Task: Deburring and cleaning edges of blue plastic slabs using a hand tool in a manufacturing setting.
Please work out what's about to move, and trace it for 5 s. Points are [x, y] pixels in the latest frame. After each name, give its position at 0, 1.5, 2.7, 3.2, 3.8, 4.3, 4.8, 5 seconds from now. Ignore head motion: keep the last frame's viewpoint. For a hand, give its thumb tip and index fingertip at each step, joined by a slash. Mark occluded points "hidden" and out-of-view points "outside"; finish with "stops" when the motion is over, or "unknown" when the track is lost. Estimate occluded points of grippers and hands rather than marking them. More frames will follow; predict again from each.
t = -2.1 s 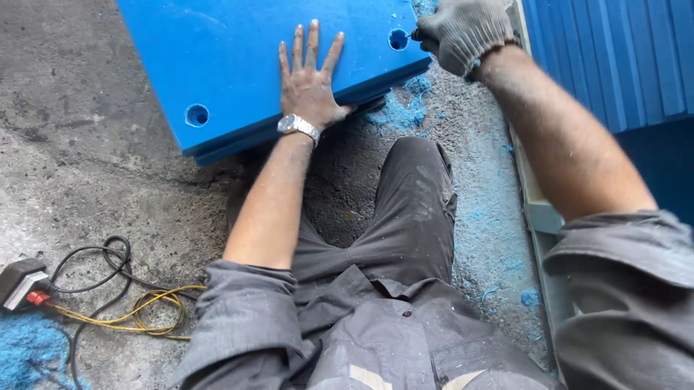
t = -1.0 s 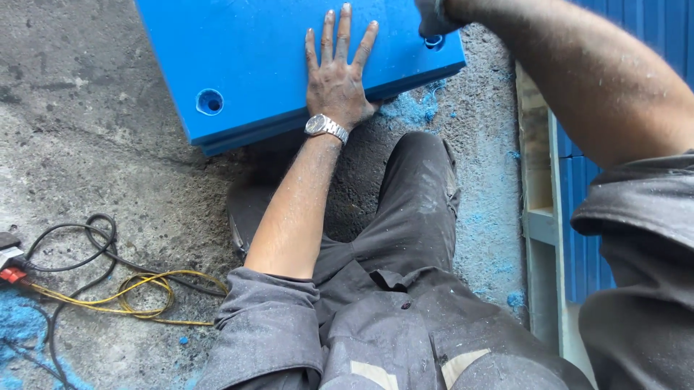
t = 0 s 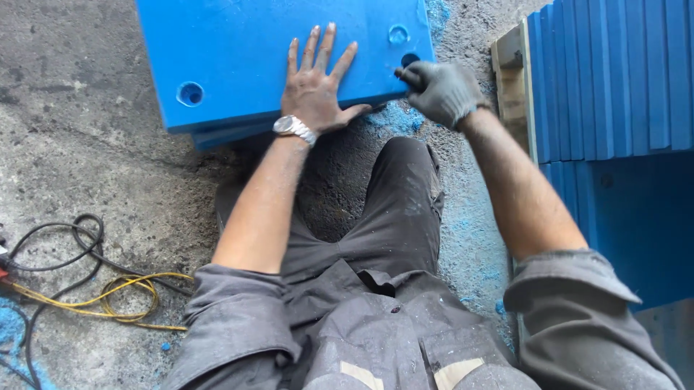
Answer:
small deburring hand tool: [402, 75] [311, 142] [289, 165] [298, 143] [325, 134] [344, 114] [402, 123] [391, 126]
blue plastic slab with corner holes: [280, 49] [302, 96] [299, 98] [270, 110] [288, 107] [295, 104] [250, 130] [269, 128]
left hand: [364, 113]/[353, 43] [291, 159]/[245, 143] [282, 163]/[246, 154] [287, 170]/[235, 154] [292, 169]/[241, 154] [308, 157]/[237, 154] [197, 212]/[131, 165] [200, 203]/[147, 170]
right hand: [406, 91]/[411, 78] [327, 130]/[315, 126] [300, 179]/[308, 164] [312, 123]/[300, 119] [322, 124]/[332, 104] [349, 124]/[359, 121] [408, 127]/[416, 117] [397, 134]/[403, 121]

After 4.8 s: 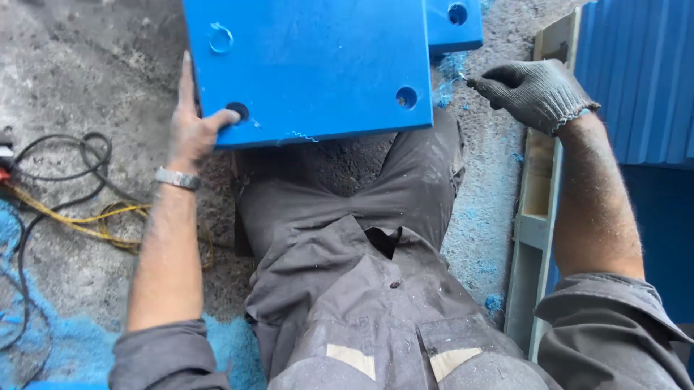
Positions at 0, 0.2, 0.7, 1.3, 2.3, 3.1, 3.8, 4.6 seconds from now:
small deburring hand tool: [472, 82] [464, 80] [441, 90] [448, 87] [476, 82] [494, 82] [501, 88] [456, 79]
blue plastic slab with corner holes: [309, 54] [328, 57] [340, 49] [336, 49] [336, 49] [335, 52] [339, 23] [331, 29]
left hand: [240, 122]/[186, 52] [245, 113]/[202, 62] [394, 133]/[414, 70] [384, 120]/[418, 59] [411, 146]/[430, 90] [306, 166]/[284, 146] [324, 92]/[376, 61] [380, 114]/[429, 55]
right hand: [480, 87]/[487, 81] [469, 90]/[476, 79] [447, 92]/[458, 82] [458, 95]/[478, 83] [475, 101]/[489, 99] [499, 90]/[502, 87] [508, 93]/[508, 79] [467, 88]/[481, 76]

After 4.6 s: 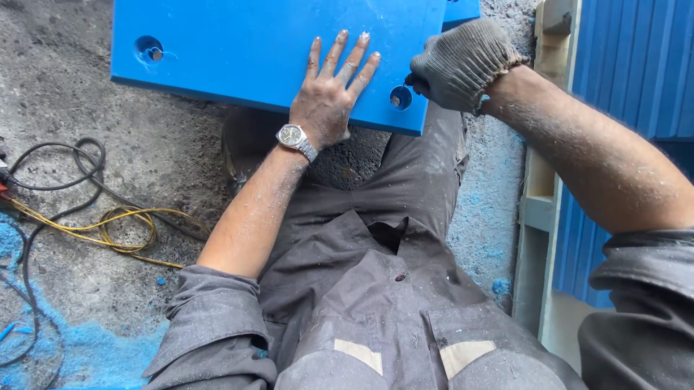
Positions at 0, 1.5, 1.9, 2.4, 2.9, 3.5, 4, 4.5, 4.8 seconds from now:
small deburring hand tool: [410, 80] [444, 84] [440, 96] [426, 47] [433, 51] [415, 23] [436, 56] [420, 62] [399, 61]
blue plastic slab with corner holes: [273, 46] [269, 47] [260, 62] [267, 56] [266, 50] [266, 49] [272, 45] [265, 64] [271, 63]
left hand: [342, 122]/[379, 58] [389, 131]/[399, 111] [280, 202]/[294, 179] [354, 133]/[380, 83] [364, 103]/[387, 57] [366, 96]/[386, 49] [376, 127]/[387, 56] [341, 172]/[332, 116] [339, 173]/[331, 114]
right hand: [421, 88]/[436, 73] [449, 88]/[456, 85] [446, 100]/[454, 91] [429, 50]/[443, 38] [436, 54]/[456, 47] [420, 22]/[438, 11] [437, 66]/[444, 77] [428, 64]/[430, 52] [422, 41]/[414, 30]

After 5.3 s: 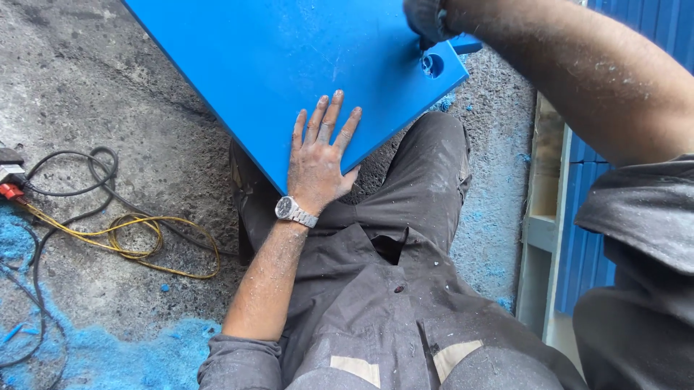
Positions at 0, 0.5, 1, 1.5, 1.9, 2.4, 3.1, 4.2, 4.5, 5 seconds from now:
small deburring hand tool: [441, 60] [457, 59] [433, 170] [452, 206] [467, 251] [526, 323] [544, 343] [632, 315] [622, 334] [631, 310]
blue plastic slab with corner holes: [298, 60] [296, 64] [288, 69] [341, 97] [367, 128] [469, 202] [680, 282] outside outside outside
left hand: [359, 172]/[362, 110] [357, 171]/[361, 110] [270, 172]/[217, 163] [394, 234]/[391, 236] [232, 106]/[207, 98] [387, 113]/[370, 133] [547, 243]/[509, 228] [571, 242]/[571, 246] [455, 126]/[456, 118] [405, 124]/[405, 121]

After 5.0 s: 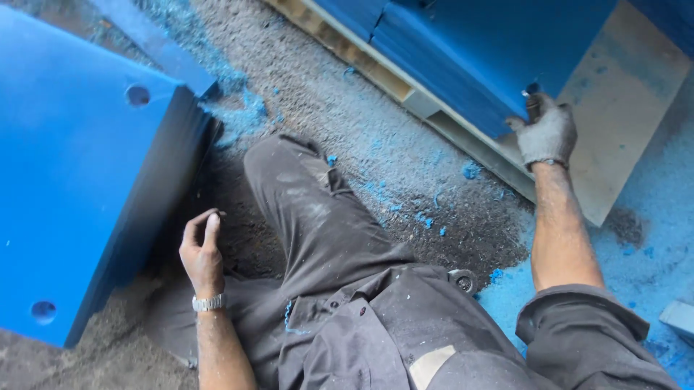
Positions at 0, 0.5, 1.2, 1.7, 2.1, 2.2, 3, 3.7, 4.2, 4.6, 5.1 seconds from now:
small deburring hand tool: [532, 105] [541, 141] [540, 144] [529, 150] [539, 127] [540, 132] [547, 123] [550, 144] [524, 163] [522, 173] [535, 125]
blue plastic slab with corner holes: [510, 38] [542, 51] [532, 50] [525, 47] [521, 49] [525, 51] [520, 68] [529, 44] [516, 51] [520, 36] [538, 7]
left hand: [212, 219]/[214, 213] [226, 233]/[228, 230] [232, 236]/[235, 234] [244, 237]/[243, 238] [253, 239]/[251, 239] [252, 239]/[251, 240] [252, 237]/[250, 237] [255, 239]/[252, 241] [224, 202]/[220, 205] [413, 103]/[414, 69] [431, 48]/[435, 14]
right hand: [507, 123]/[533, 100] [507, 150]/[537, 142] [509, 153]/[535, 140] [506, 160]/[531, 140] [510, 141]/[539, 127] [512, 149]/[541, 138] [521, 142]/[547, 113] [518, 157]/[548, 136] [499, 176]/[520, 155] [492, 180]/[520, 162] [510, 131]/[538, 115]

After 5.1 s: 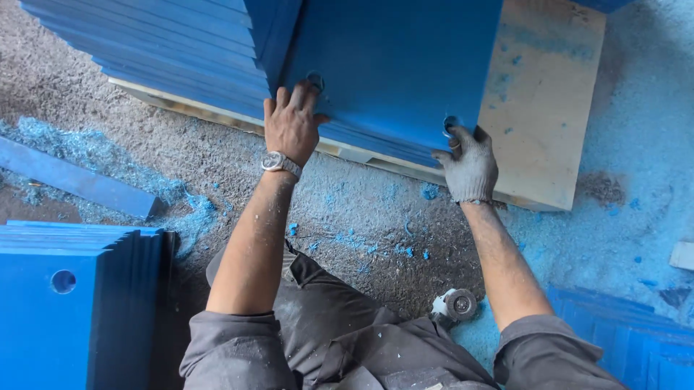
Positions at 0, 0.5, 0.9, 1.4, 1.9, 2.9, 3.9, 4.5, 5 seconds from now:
small deburring hand tool: [453, 142] [455, 155] [459, 167] [458, 150] [476, 149] [300, 275] [96, 351] [109, 331] [119, 315]
blue plastic slab with corner holes: [399, 54] [401, 51] [411, 48] [404, 60] [224, 225] stops
blue plastic slab with corner holes: [41, 323] [41, 323] [41, 323] [41, 323] [41, 323] [41, 323] outside outside [101, 386]
left hand: [326, 117]/[315, 88] [329, 133]/[316, 105] [334, 146]/[318, 117] [329, 125]/[317, 93] [301, 252]/[289, 245] [132, 346]/[90, 329] [156, 384]/outside [142, 388]/outside [155, 382]/outside
right hand: [435, 155]/[451, 132] [439, 170]/[448, 143] [438, 182]/[455, 157] [435, 164]/[453, 139] [452, 166]/[473, 125] [295, 287]/[291, 273] [101, 347]/[92, 334] [124, 354]/[127, 334] [116, 322]/[106, 295]

